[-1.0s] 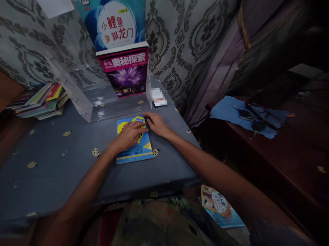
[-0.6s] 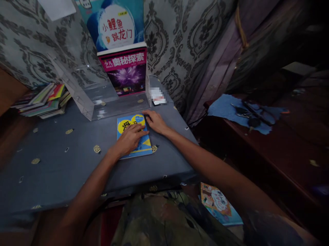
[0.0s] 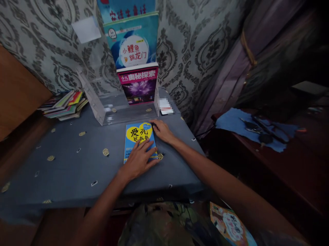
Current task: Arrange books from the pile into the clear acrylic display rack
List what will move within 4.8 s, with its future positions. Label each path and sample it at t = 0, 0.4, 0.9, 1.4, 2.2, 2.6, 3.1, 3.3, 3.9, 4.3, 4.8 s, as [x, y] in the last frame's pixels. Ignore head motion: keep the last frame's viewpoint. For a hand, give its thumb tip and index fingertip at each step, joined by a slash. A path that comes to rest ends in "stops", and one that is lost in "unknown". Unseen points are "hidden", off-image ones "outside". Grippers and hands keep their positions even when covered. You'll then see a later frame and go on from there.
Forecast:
blue book with yellow heart: [140, 141] [138, 142] [130, 143] stops
left hand: [158, 159]/[157, 150] [151, 163]/[153, 157] [133, 138]/[138, 134] [139, 128]/[140, 124] [138, 129]/[140, 124] [139, 132]/[144, 129] [139, 137]/[146, 133] [141, 140]/[147, 136] [122, 139]/[126, 135] [116, 136]/[119, 132] [116, 136]/[118, 132]
right hand: [154, 127]/[147, 122] [151, 126]/[148, 123] [149, 127]/[149, 131] [150, 128]/[147, 129] [149, 141]/[144, 133] [148, 141]/[145, 133] [149, 138]/[145, 134] [150, 135]/[145, 134] [147, 134]/[145, 134] [114, 170]/[108, 166] [129, 163]/[122, 155]

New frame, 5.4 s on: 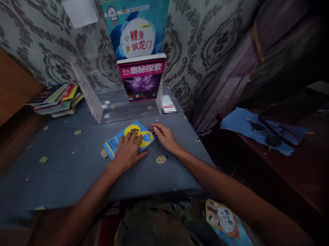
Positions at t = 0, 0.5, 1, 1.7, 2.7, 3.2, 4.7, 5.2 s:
blue book with yellow heart: [130, 141] [131, 141] [130, 141] [131, 145] [133, 147] [133, 141] [131, 145] [131, 144]
left hand: [146, 150]/[143, 137] [145, 146]/[144, 137] [143, 144]/[143, 136] [131, 130]/[127, 128] [137, 124]/[130, 130] [150, 142]/[147, 133] [150, 148]/[147, 136] [149, 147]/[146, 135]
right hand: [153, 127]/[148, 126] [153, 126]/[148, 124] [154, 124]/[149, 123] [146, 140]/[143, 131] [151, 132]/[147, 125] [152, 128]/[147, 124] [152, 126]/[147, 128] [152, 126]/[147, 128]

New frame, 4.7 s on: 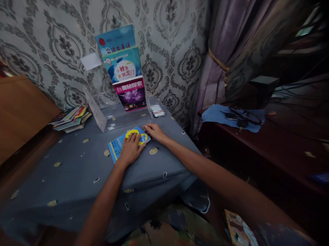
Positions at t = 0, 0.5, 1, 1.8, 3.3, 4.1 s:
left hand: [144, 143]/[141, 135] [143, 143]/[140, 135] [143, 143]/[140, 135] [144, 144]/[141, 135] [145, 141]/[143, 133] [145, 137]/[143, 132]
right hand: [144, 126]/[141, 129] [144, 126]/[141, 129] [145, 126]/[141, 128] [144, 128]/[142, 132] [147, 122]/[146, 126] [149, 121]/[148, 125]

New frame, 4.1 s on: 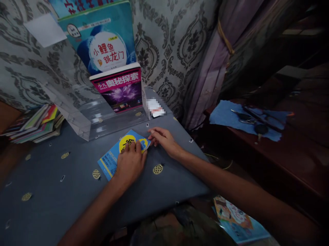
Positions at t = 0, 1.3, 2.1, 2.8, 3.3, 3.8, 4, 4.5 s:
left hand: [144, 150]/[140, 142] [136, 146]/[130, 144] [140, 150]/[132, 147] [142, 150]/[136, 148] [139, 153]/[136, 149] [142, 144]/[138, 144] stops
right hand: [148, 131]/[146, 133] [149, 140]/[144, 141] [150, 137]/[145, 130] [146, 141]/[142, 133] [150, 135]/[144, 129] [152, 136]/[145, 130] [152, 135]/[146, 130] [150, 137]/[144, 132]

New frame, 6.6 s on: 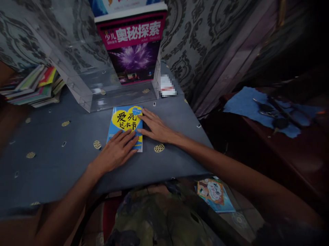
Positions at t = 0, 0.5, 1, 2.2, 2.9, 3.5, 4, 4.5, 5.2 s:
blue book with yellow heart: [125, 128] [126, 129] [126, 129] [129, 112] [135, 91] [120, 11] [128, 27] [132, 44] [132, 53]
left hand: [135, 149]/[140, 139] [129, 143]/[131, 133] unknown
right hand: [137, 131]/[135, 116] [137, 151]/[135, 122] [134, 146]/[133, 120] [147, 115]/[144, 102] [151, 93]/[149, 83] [149, 21]/outside [151, 36]/[150, 19] [153, 53]/[150, 43] [154, 61]/[152, 49]

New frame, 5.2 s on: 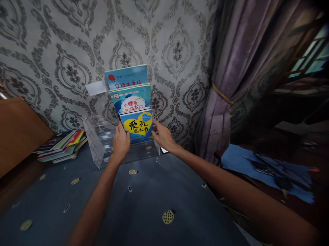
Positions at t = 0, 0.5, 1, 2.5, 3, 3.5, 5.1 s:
left hand: [128, 132]/[123, 122] [126, 131]/[127, 127] [126, 132]/[126, 128] [125, 133]/[126, 127] [120, 146]/[125, 142] [128, 163]/[134, 162] [123, 127]/[123, 115]

